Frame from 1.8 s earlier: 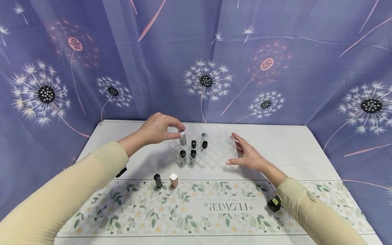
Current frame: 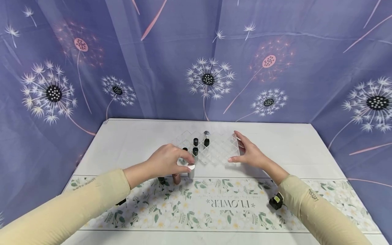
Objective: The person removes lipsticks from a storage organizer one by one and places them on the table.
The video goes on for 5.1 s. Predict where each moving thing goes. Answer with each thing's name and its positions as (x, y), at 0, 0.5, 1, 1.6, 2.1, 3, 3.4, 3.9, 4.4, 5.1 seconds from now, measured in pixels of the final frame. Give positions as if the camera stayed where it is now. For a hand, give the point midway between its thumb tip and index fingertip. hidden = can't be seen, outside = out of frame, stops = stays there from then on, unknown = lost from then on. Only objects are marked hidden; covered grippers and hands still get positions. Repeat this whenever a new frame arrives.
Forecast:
left hand: (195, 168) (197, 172) (198, 174) (195, 174) (194, 167) (185, 147) (186, 148) (186, 150) stops

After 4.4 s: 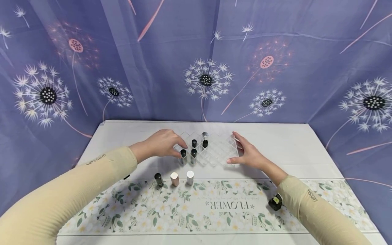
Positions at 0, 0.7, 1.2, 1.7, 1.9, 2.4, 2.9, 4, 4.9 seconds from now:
black lipstick: (183, 156) (183, 156) (182, 152) (183, 148) (186, 150) (195, 157) (203, 165) (205, 176) (205, 178)
left hand: (186, 153) (186, 154) (185, 149) (185, 146) (188, 147) (198, 153) (206, 162) (208, 174) (209, 177)

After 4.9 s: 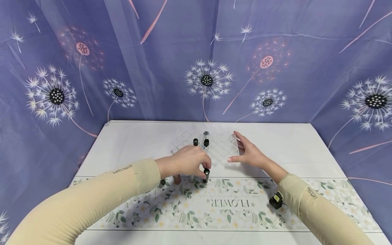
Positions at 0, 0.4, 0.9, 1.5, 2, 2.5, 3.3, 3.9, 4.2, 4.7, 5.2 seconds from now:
black lipstick with thin band: (195, 142) (195, 142) (195, 142) (195, 142) (195, 142) (195, 142) (195, 143) (195, 141) (194, 139) (196, 136) (204, 146)
left hand: (209, 175) (206, 167) (197, 149) (194, 138) (195, 139) (198, 139) (199, 143) (199, 140) (198, 137) (200, 132) (208, 142)

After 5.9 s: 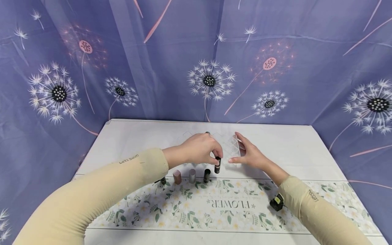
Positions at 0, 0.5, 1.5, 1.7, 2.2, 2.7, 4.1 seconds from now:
black lipstick with thin band: (217, 165) (219, 173) (220, 177) stops
left hand: (222, 162) (224, 170) (225, 176) (225, 175) (218, 161) (200, 142) (176, 130)

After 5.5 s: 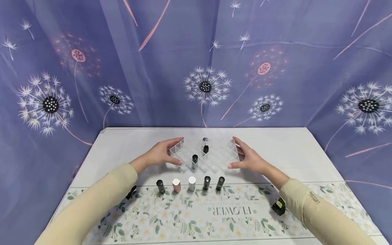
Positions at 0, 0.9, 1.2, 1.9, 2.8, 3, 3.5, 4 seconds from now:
right hand: (234, 150) (234, 151) (234, 148) (214, 144) (197, 154) (196, 155) stops

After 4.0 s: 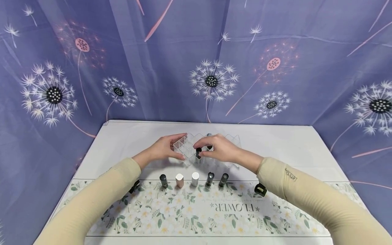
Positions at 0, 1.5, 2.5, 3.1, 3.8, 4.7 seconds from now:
tall black lipstick: (198, 154) (232, 158) (239, 172) (238, 178) stops
right hand: (198, 151) (234, 153) (242, 168) (241, 174) (241, 176) (241, 168)

